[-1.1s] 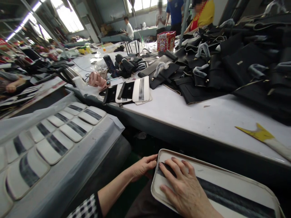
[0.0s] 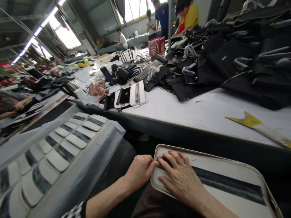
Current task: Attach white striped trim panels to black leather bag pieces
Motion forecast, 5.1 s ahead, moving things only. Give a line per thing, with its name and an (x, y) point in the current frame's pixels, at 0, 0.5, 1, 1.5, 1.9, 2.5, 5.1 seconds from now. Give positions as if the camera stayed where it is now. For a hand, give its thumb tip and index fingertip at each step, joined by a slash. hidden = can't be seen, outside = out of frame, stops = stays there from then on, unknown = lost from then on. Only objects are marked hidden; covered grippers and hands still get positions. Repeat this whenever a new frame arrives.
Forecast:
black leather bag with white striped panel: (209, 180) (213, 182) (211, 177) (210, 179) (205, 178) (203, 178) hidden
left hand: (157, 161)/(152, 170) (157, 157)/(152, 160) (163, 159)/(155, 158) (158, 161)/(152, 163) (160, 158)/(152, 162) (161, 159)/(156, 153) unknown
right hand: (159, 178)/(158, 160) (159, 178)/(159, 160) (160, 173)/(160, 153) (163, 176)/(161, 152) (181, 158)/(175, 151) (219, 178)/(211, 172) unknown

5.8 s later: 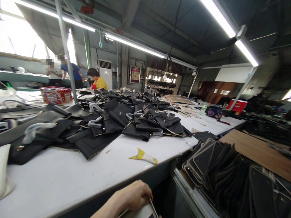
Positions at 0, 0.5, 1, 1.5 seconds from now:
black leather bag with white striped panel: (141, 213) outside outside outside
left hand: (145, 202)/(154, 206) (146, 202)/(153, 207) (144, 202)/(152, 209) outside

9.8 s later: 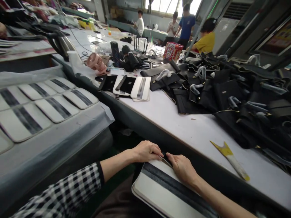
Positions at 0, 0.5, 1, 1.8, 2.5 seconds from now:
black leather bag with white striped panel: (173, 188) (166, 185) (161, 180) (165, 185) (181, 193)
left hand: (162, 159)/(165, 158) (160, 154)/(159, 156) (150, 154)/(151, 161) (154, 143)/(152, 146) (161, 159)/(157, 158)
right hand: (167, 153)/(166, 164) (160, 149)/(160, 161) (157, 150)/(157, 162) (154, 153)/(150, 155) (198, 181)/(186, 172)

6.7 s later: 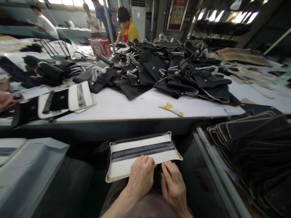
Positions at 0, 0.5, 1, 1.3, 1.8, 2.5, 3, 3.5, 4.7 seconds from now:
black leather bag with white striped panel: (143, 153) (148, 150) (143, 154) (142, 151) (142, 152) (143, 151) (143, 150) (144, 148) (150, 152)
right hand: (165, 175)/(162, 164) (158, 168)/(156, 163) (160, 181)/(157, 167) (146, 180)/(143, 169) (136, 182)/(131, 172) (129, 183)/(122, 176) unknown

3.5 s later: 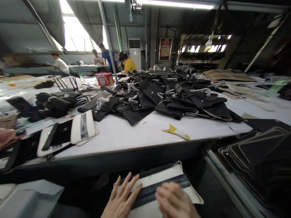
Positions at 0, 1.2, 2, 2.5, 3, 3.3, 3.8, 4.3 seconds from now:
black leather bag with white striped panel: (155, 191) (162, 196) (164, 194) (165, 188) (167, 188) (164, 187) (165, 187) (162, 190)
yellow forked scraper tool: (176, 131) hidden hidden outside outside outside outside (192, 208)
left hand: (134, 203)/(143, 185) (204, 215)/(213, 194) (218, 197)/(204, 202) (197, 197)/(208, 200) (194, 189)/(208, 193) (193, 189)/(208, 195) (193, 192)/(200, 199) (203, 193)/(194, 188)

